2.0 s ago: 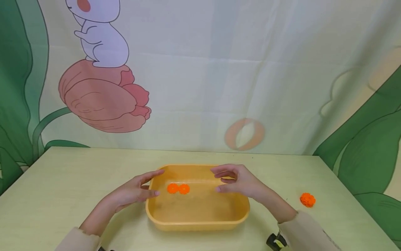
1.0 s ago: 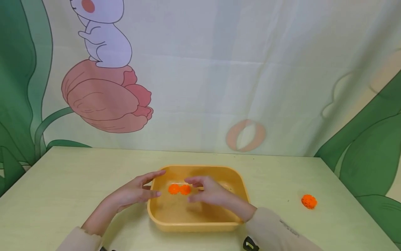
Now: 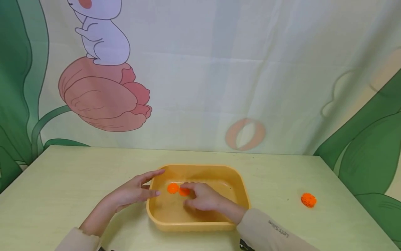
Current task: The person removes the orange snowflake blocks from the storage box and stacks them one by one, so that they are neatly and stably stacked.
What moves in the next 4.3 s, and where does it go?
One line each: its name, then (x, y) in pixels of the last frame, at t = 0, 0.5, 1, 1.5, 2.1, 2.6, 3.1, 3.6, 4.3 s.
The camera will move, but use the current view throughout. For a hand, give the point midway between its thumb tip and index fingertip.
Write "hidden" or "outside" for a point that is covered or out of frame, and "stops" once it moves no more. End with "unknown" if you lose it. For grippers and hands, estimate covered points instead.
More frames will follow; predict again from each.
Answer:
orange snowflake block: (184, 191) (186, 199) (187, 201) (188, 202) (201, 195) (214, 186) (234, 182) (258, 181) (285, 182)
right hand: (184, 188) (186, 192) (186, 195) (188, 197) (199, 192) (212, 184) (230, 179) (251, 178) (276, 177)

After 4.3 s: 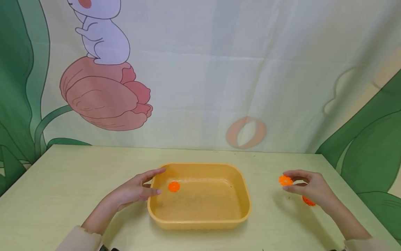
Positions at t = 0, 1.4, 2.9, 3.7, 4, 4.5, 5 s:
orange snowflake block: (286, 181) (311, 191) (311, 196) stops
right hand: (277, 175) (301, 186) (301, 185) (263, 165) (240, 166) (206, 170) (190, 174)

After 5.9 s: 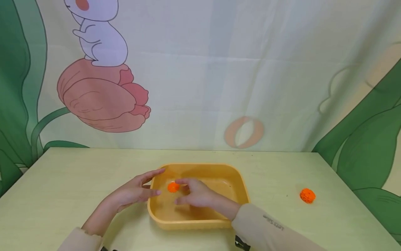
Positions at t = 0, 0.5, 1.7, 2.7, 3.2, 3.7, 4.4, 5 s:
orange snowflake block: (174, 187) (174, 187) (176, 202) (179, 203) (197, 190) (225, 181) (270, 182) (297, 183)
right hand: (176, 186) (174, 189) (179, 196) (181, 199) (196, 190) (220, 179) (261, 177) (286, 177)

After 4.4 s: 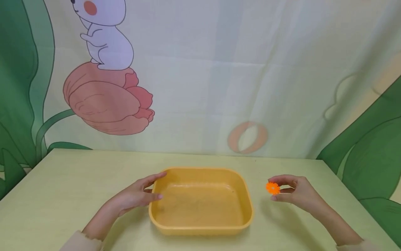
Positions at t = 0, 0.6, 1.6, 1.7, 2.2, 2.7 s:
orange snowflake block: (273, 188) (301, 190) (313, 199) stops
right hand: (264, 184) (289, 184) (302, 194) stops

